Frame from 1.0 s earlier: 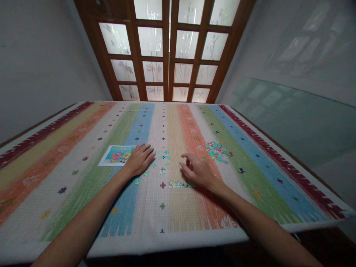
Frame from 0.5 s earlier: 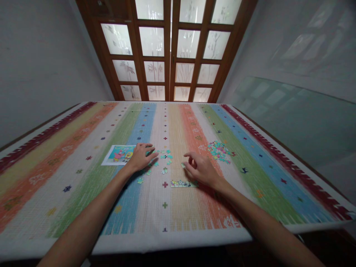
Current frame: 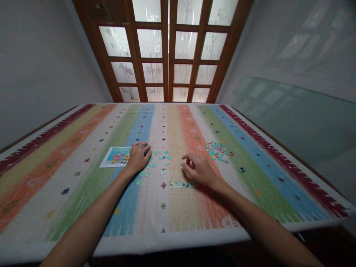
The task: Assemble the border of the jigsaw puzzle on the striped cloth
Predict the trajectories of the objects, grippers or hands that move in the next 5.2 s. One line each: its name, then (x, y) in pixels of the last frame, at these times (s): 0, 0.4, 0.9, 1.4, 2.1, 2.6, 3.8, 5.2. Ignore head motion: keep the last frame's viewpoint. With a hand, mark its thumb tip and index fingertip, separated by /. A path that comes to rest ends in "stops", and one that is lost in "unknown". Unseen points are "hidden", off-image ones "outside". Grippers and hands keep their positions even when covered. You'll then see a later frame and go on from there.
pale green puzzle edge piece: hidden hidden hidden (163, 164) hidden hidden (169, 184) hidden
left hand: (150, 150)/(152, 149) (150, 151)/(151, 150) (149, 149)/(151, 151) (160, 163)/(162, 166) (166, 178)/(169, 180) (165, 178)/(166, 185) (168, 187)/(168, 190) (169, 186)/(169, 188)
right hand: (185, 164)/(182, 161) (184, 165)/(181, 161) (184, 165)/(182, 164) (186, 172)/(186, 175) (189, 175)/(188, 179) stops

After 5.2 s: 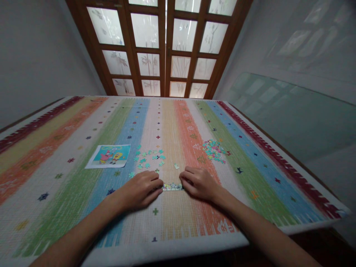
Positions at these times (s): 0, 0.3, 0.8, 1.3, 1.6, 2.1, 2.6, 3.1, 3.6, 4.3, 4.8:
pale green puzzle corner piece: (177, 166) (177, 166) (177, 168) (179, 172) (179, 172) (176, 179) (174, 188) (159, 188) stops
left hand: (162, 189)/(162, 191) (162, 189)/(161, 191) (164, 189)/(162, 191) (165, 187)/(162, 190) (165, 187)/(164, 189) (162, 186)/(173, 182) (170, 195)/(177, 187) (159, 189)/(159, 188) (158, 191)/(156, 190) stops
right hand: (183, 178)/(183, 183) (181, 170)/(178, 169) (180, 170)/(177, 169) (181, 174)/(180, 171) (181, 174)/(178, 172) (177, 180)/(177, 179) (174, 190)/(176, 185) (181, 182)/(182, 183) (182, 187)/(181, 188) stops

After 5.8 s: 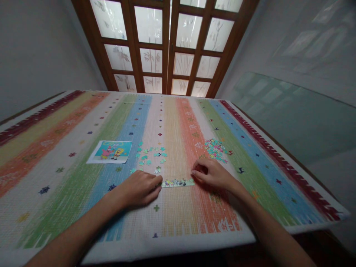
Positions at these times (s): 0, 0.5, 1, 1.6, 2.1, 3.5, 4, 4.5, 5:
left hand: (159, 188)/(157, 190) (158, 189)/(156, 190) (159, 189)/(157, 190) (151, 169)/(157, 165) (154, 163)/(156, 156) (155, 155)/(154, 156) (153, 155)/(155, 153) (152, 150)/(153, 151) (171, 182)/(178, 180)
right hand: (193, 173)/(194, 175) (193, 186)/(192, 181) (193, 187)/(193, 184) (194, 190)/(193, 184) (194, 190)/(193, 184) (191, 180)/(191, 179) (191, 180)/(191, 181) (186, 185)/(186, 186) (180, 179)/(175, 172)

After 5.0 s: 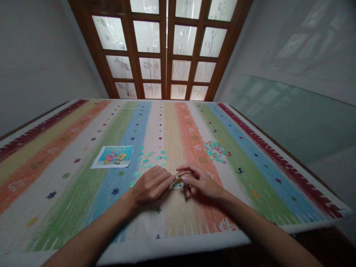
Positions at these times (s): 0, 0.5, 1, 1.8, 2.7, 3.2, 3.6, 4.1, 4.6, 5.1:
light green puzzle piece: (177, 177) (179, 181) (195, 182) stops
left hand: (171, 183)/(178, 181) (174, 187)/(178, 186) (168, 188)/(168, 190) (168, 188)/(167, 189) (169, 188)/(167, 188) (169, 189)/(168, 188) (160, 189)/(154, 192) (159, 189)/(153, 192) (158, 190)/(152, 194) (158, 190)/(152, 195)
right hand: (180, 180)/(176, 174) (180, 181)/(182, 179) (197, 183)/(193, 183) (197, 183)/(194, 185) (196, 188)/(195, 185) (197, 189)/(195, 185) (202, 189)/(199, 186) stops

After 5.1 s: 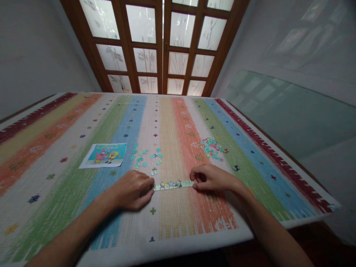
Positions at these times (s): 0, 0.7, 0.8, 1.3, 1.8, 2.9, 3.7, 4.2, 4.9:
left hand: (152, 191)/(146, 195) (152, 190)/(146, 194) (152, 190)/(146, 194) (153, 189)/(147, 194) (153, 190)/(148, 194) (153, 190)/(148, 193) (157, 190)/(149, 191) (145, 171)/(141, 171) (123, 160)/(130, 156)
right hand: (198, 186)/(195, 185) (198, 186)/(194, 185) (197, 186)/(194, 185) (198, 187)/(194, 185) (197, 187)/(193, 184) (193, 187)/(193, 184) (186, 184)/(191, 183) (186, 184)/(190, 182) (186, 184)/(185, 185)

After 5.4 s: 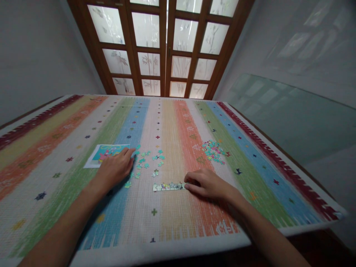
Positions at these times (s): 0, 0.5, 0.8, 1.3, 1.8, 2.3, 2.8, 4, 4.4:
teal puzzle piece: hidden hidden hidden hidden (137, 158) (167, 176) (176, 190) (191, 181) (192, 181)
left hand: (131, 158)/(134, 152) (134, 159)/(136, 157) (140, 162)/(140, 160) (143, 161)/(143, 163) (142, 160)/(141, 162) (162, 176)/(163, 178) (170, 191)/(168, 192) (169, 200)/(173, 198) (169, 201)/(172, 199)
right hand: (187, 187)/(186, 187) (185, 181)/(187, 185) (189, 167)/(199, 179) (190, 166)/(199, 178) (188, 167)/(198, 179) (183, 178)/(183, 177) (178, 192)/(172, 191) (191, 179)/(188, 181) (191, 178)/(189, 179)

